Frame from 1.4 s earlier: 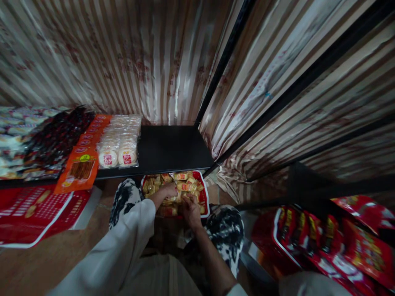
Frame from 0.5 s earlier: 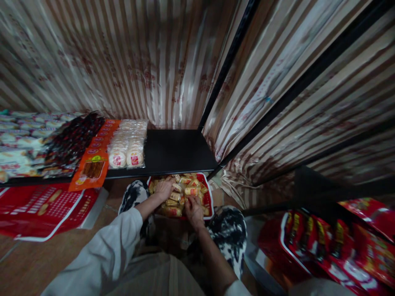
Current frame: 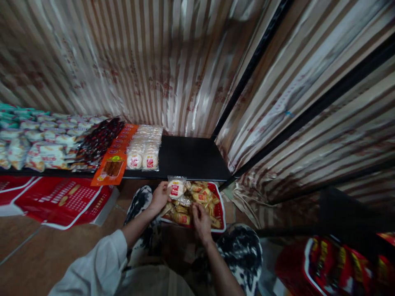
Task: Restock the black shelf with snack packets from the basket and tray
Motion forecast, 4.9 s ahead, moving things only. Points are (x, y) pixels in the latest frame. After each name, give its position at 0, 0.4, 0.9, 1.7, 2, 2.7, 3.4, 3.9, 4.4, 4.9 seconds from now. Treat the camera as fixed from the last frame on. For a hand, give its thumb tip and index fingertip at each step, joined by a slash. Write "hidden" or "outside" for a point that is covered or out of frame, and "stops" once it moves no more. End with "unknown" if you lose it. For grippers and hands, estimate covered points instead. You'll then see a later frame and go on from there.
white round rice cracker packet: (176, 189) (159, 183) (137, 166) (135, 162) stops
red and white snack basket: (193, 205) (193, 205) (193, 205) (193, 205) (193, 205) (193, 205) (193, 205) (188, 206) (180, 203) (178, 202)
left hand: (172, 188)/(172, 187) (154, 183)/(155, 183) (132, 171)/(130, 163) (131, 169)/(128, 160) (132, 170)/(132, 159) (134, 172)/(135, 161) (162, 213)/(167, 209) (164, 221)/(169, 217) unknown
right hand: (195, 206)/(192, 205) (164, 191)/(164, 185) (142, 168)/(144, 167) (141, 170)/(139, 165) (142, 171)/(139, 165) (153, 171)/(148, 162) (191, 208)/(189, 202) (179, 224)/(177, 214) (172, 225)/(167, 216) (191, 199)/(190, 191)

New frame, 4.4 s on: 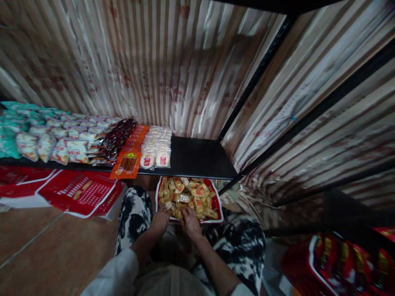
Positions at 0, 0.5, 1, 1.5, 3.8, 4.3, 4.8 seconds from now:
small yellow snack packet: hidden hidden hidden (187, 193) (177, 130) (176, 131) (175, 133)
right hand: (183, 219)/(178, 210) (200, 195)/(199, 188) (202, 201)/(201, 193) (195, 194)/(190, 187) (179, 136)/(178, 135) (179, 138)/(179, 137) (194, 157)/(191, 153)

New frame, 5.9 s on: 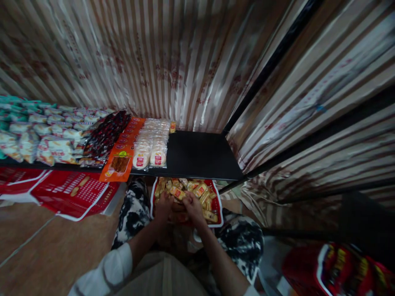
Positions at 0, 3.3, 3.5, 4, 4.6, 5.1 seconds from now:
small yellow snack packet: (177, 193) (174, 129) stops
small yellow snack packet: hidden hidden hidden hidden (184, 194) (190, 173)
right hand: (184, 198)/(183, 193) (189, 147)/(187, 145) (194, 159)/(191, 158) (186, 201)/(183, 200) (190, 190)/(187, 190) (192, 177)/(192, 175)

